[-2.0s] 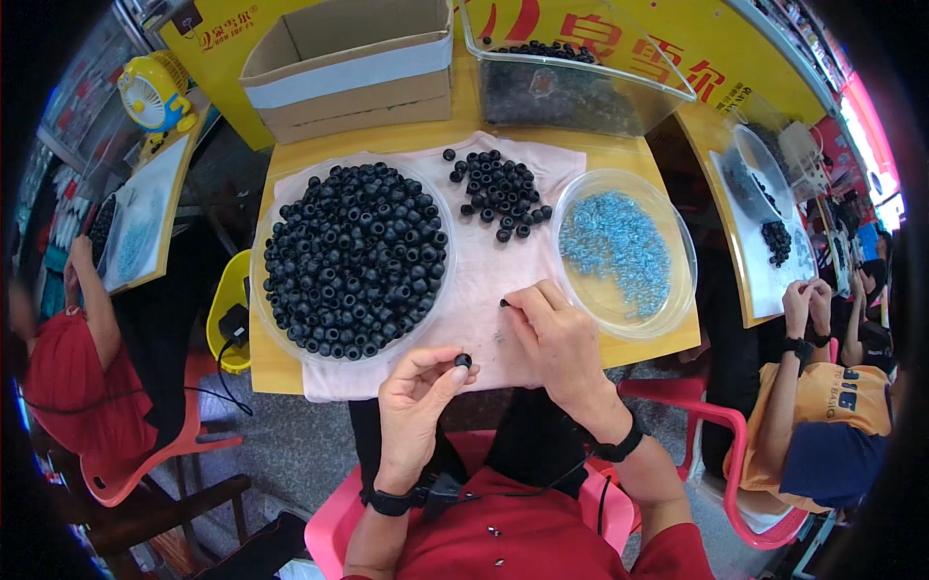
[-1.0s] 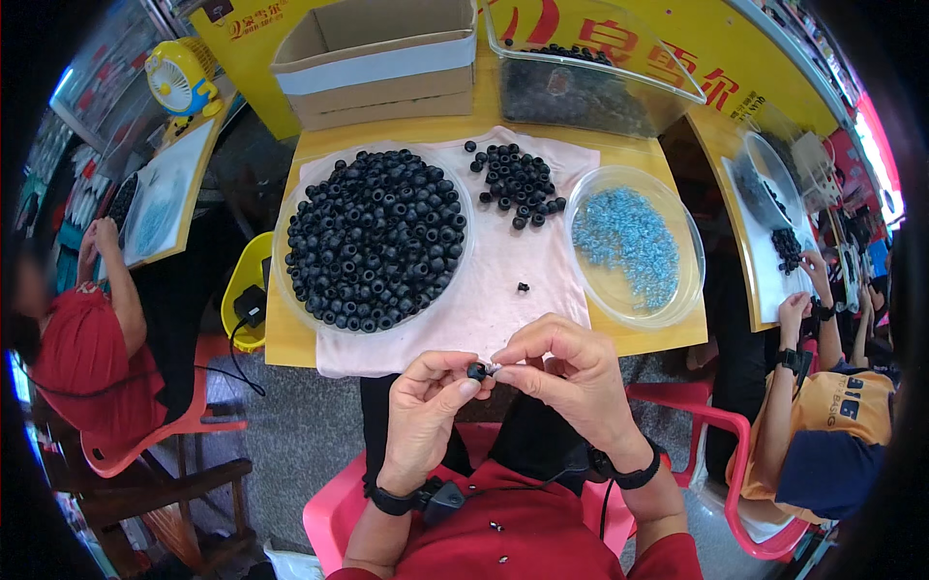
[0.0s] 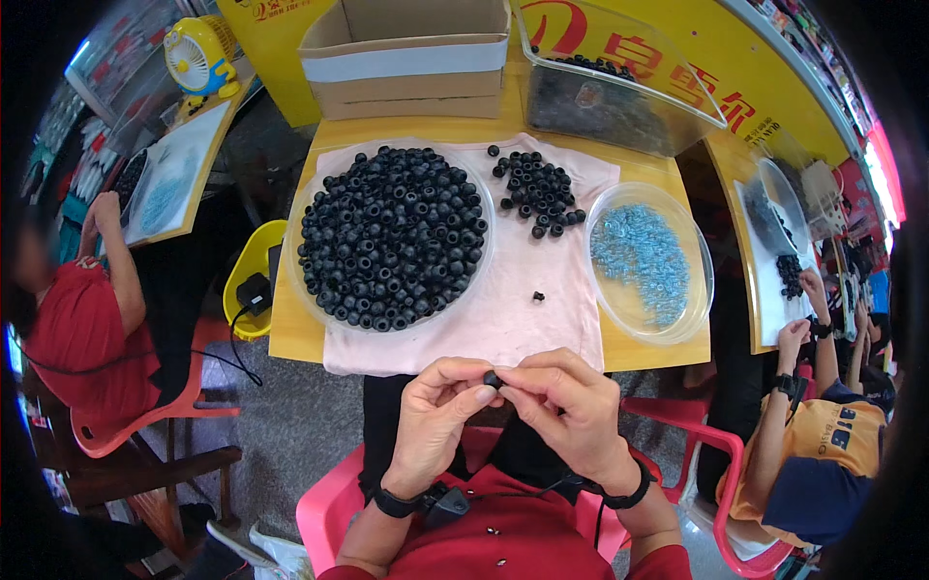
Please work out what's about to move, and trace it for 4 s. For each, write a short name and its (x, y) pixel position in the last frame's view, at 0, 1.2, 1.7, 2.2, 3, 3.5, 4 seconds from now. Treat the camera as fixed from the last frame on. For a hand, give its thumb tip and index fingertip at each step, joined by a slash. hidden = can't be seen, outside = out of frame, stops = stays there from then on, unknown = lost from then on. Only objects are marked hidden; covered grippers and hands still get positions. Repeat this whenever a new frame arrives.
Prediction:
black round cord-lock shell: (491, 378) (484, 368) (494, 378) (497, 377) (507, 393) (517, 367) hidden
small black plunger: (539, 297) (513, 347) (508, 371) (505, 372) hidden hidden hidden
left hand: (483, 391)/(483, 368) (476, 377)/(480, 357) (487, 392)/(488, 369) (478, 385)/(490, 371) (486, 395)/(497, 382) (492, 373)/(508, 359) (436, 294)/(432, 268)
right hand: (510, 393)/(507, 371) (522, 348)/(519, 339) (520, 370)/(511, 359) (516, 378)/(514, 365) (515, 402)/(526, 388) (526, 378)/(532, 363) (644, 83)/(654, 90)

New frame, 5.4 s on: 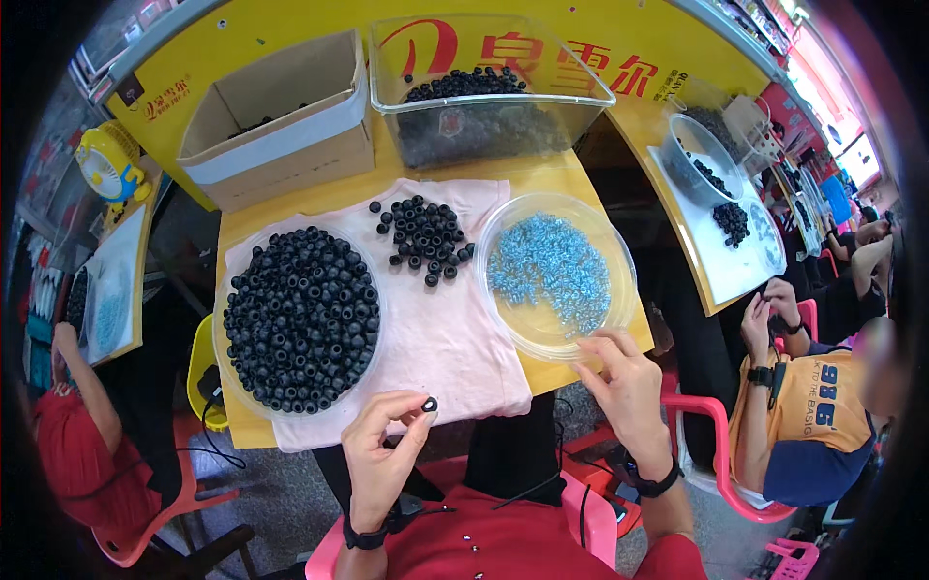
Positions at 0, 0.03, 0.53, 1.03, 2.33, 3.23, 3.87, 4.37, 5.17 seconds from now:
black round cord-lock shell: (430, 405) (433, 403) (443, 408) (439, 406) (435, 403) (459, 388) (380, 435) (368, 480) (391, 482)
small metal spring: hidden hidden hidden hidden hidden hidden (482, 386) (396, 496) (422, 496)
left hand: (428, 416)/(422, 398) (431, 415)/(425, 397) (442, 417)/(437, 402) (437, 417)/(433, 401) (433, 413)/(430, 399) (455, 397)/(454, 383) (371, 448)/(372, 424) (356, 490)/(359, 467) (384, 495)/(374, 464)
right hand: (576, 370)/(584, 351) (576, 370)/(582, 351) (587, 346)/(587, 335) (578, 358)/(580, 343) (549, 311)/(551, 301) (536, 301)/(539, 294) (490, 390)/(486, 381) (416, 501)/(407, 491) (436, 503)/(432, 492)

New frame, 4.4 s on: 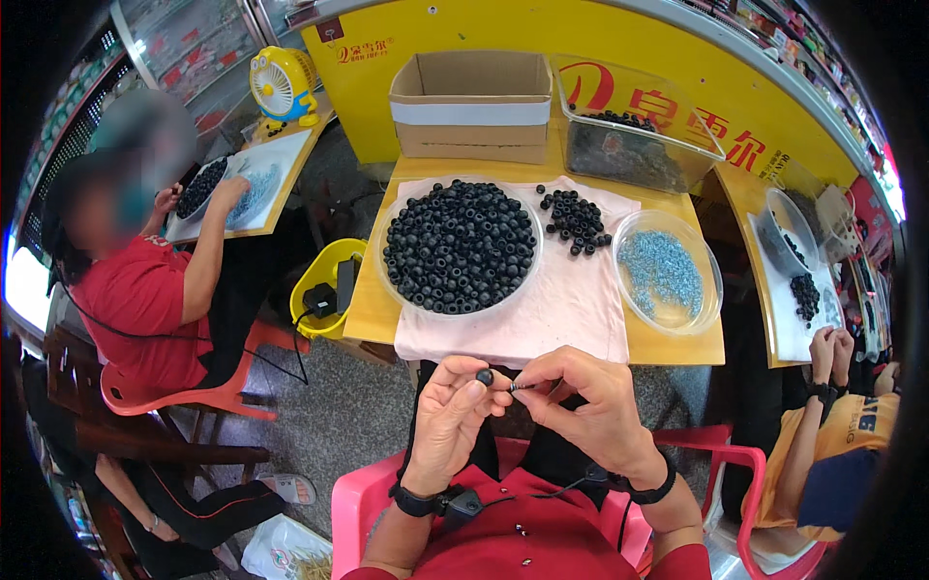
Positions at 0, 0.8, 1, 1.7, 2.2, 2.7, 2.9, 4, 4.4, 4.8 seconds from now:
black round cord-lock shell: (485, 377) (503, 387) (506, 390) (513, 386) (516, 355) (496, 358) (500, 361) (505, 366) stops
small metal spring: (514, 387) (536, 392) (537, 397) (525, 384) hidden hidden hidden hidden hidden hidden
left hand: (470, 383)/(481, 364) (491, 397)/(496, 365) (494, 398)/(501, 372) (508, 396)/(510, 369) (509, 367)/(514, 348) (488, 362)/(494, 349) (492, 366)/(498, 353) (498, 371)/(506, 357) stops
right hand: (526, 399)/(529, 380) (544, 405)/(548, 388) (546, 409)/(551, 392) (538, 394)/(539, 374) (541, 374)/(528, 343) (519, 309)/(516, 294) (510, 289)/(512, 282) (483, 281)/(489, 279) (485, 278)/(488, 273) (497, 249)/(501, 246)

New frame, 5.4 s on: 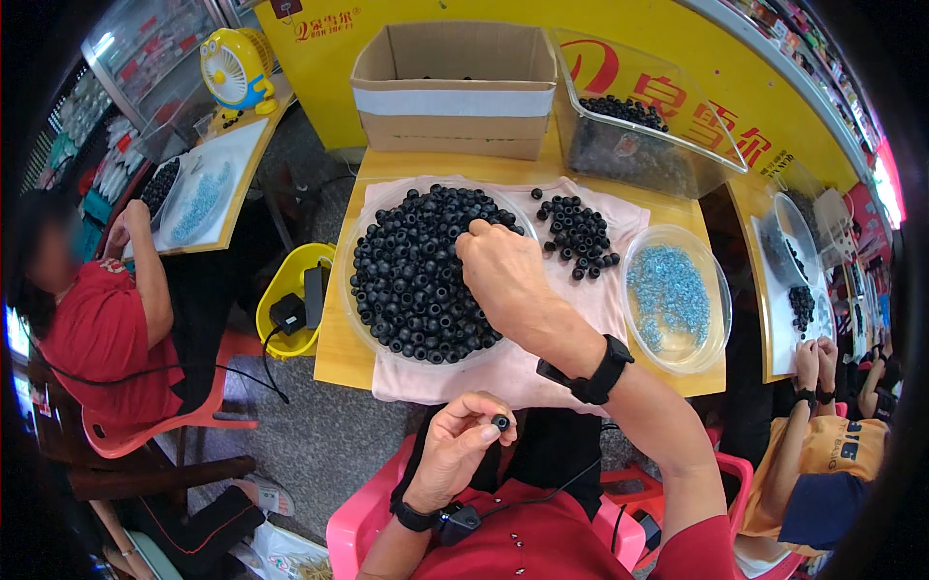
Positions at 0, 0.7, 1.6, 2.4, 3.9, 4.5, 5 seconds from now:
black round cord-lock shell: (499, 423) (504, 427) (505, 420) (525, 409) (552, 416) (654, 135) hidden
small black plunger: hidden hidden (555, 344) (544, 407) hidden hidden hidden
left hand: (492, 431)/(499, 413) (497, 435)/(505, 418) (498, 427)/(501, 413) (516, 418)/(517, 397) (535, 423)/(539, 409) (492, 330)/(489, 308) (491, 319)/(485, 308)
right hand: (474, 268)/(470, 260) (480, 267)/(473, 262) (559, 353)/(564, 343) (553, 413)/(545, 394) (559, 424)/(574, 420) (654, 148)/(664, 145) (667, 157)/(671, 152)

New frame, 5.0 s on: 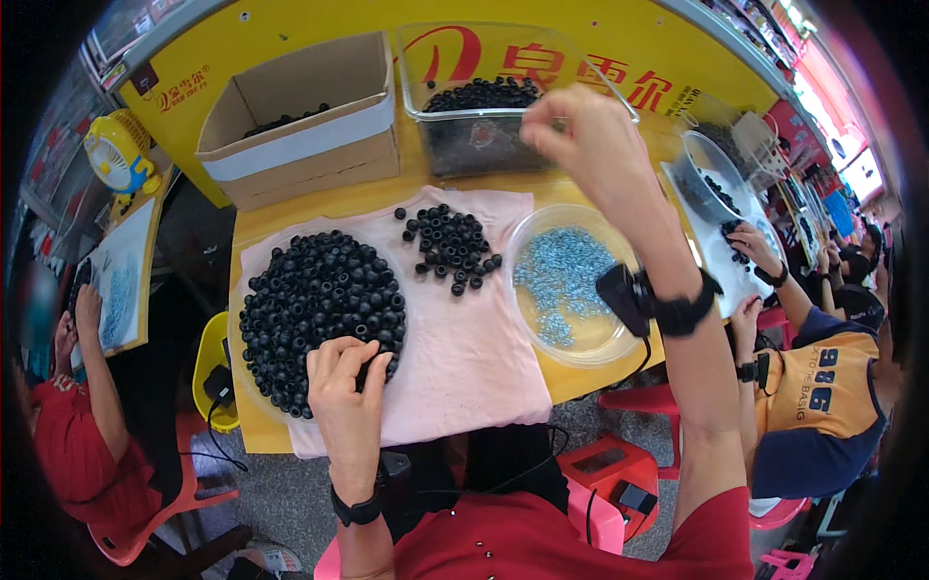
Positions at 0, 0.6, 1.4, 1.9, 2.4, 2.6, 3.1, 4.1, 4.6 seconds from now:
black round cord-lock shell: hidden (390, 379) (442, 413) (456, 415) (451, 398) (446, 396) hidden hidden hidden
small metal spring: hidden hidden hidden (550, 337) (465, 390) (458, 388) (459, 389) (475, 377) (474, 376)
small metal spring: hidden hidden hidden hidden (465, 400) (458, 395) (460, 388) (463, 377) (469, 380)
left hand: (382, 360)/(372, 351) (393, 391)/(380, 381) (445, 424)/(441, 404) (456, 425)/(453, 403) (462, 410)/(457, 386) (460, 401)/(454, 383) (452, 399)/(452, 390) (459, 382)/(455, 365) (464, 391)/(463, 374)
right hand: (530, 138)/(537, 129) (577, 329)/(574, 320) (589, 317)/(589, 306) (560, 337)/(557, 332) (475, 382)/(476, 385) (469, 378)/(469, 385) (471, 390)/(469, 388) (486, 379)/(482, 375) (486, 374)/(480, 374)

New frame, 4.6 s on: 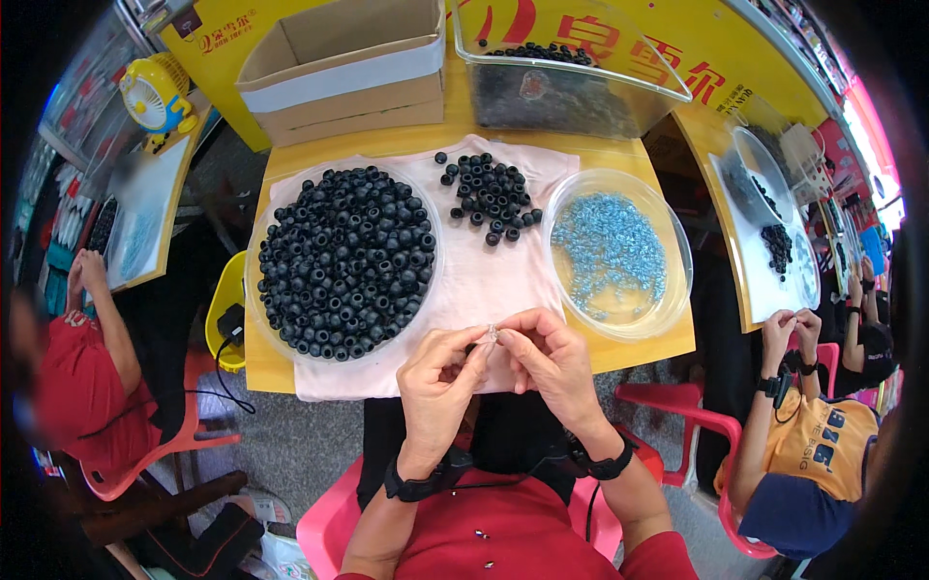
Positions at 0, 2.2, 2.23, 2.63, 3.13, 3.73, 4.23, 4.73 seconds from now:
black round cord-lock shell: hidden (458, 404) (459, 404) (447, 396) (439, 394) (427, 374) (439, 380) (444, 375)
small metal spring: (495, 333) (463, 406) (464, 406) (453, 397) hidden hidden hidden hidden
left hand: (482, 349)/(483, 330) (450, 414)/(445, 394) (450, 413)/(446, 392) (440, 410)/(433, 387) (439, 410)/(429, 387) (420, 384)/(419, 369) (430, 390)/(428, 373) (437, 384)/(434, 367)
right hand: (508, 332)/(501, 333) (482, 417)/(479, 404) (482, 416)/(479, 401) (472, 408)/(471, 388) (464, 409)/(454, 386) (433, 291)/(433, 273) (366, 274)/(365, 258) (387, 292)/(385, 276)

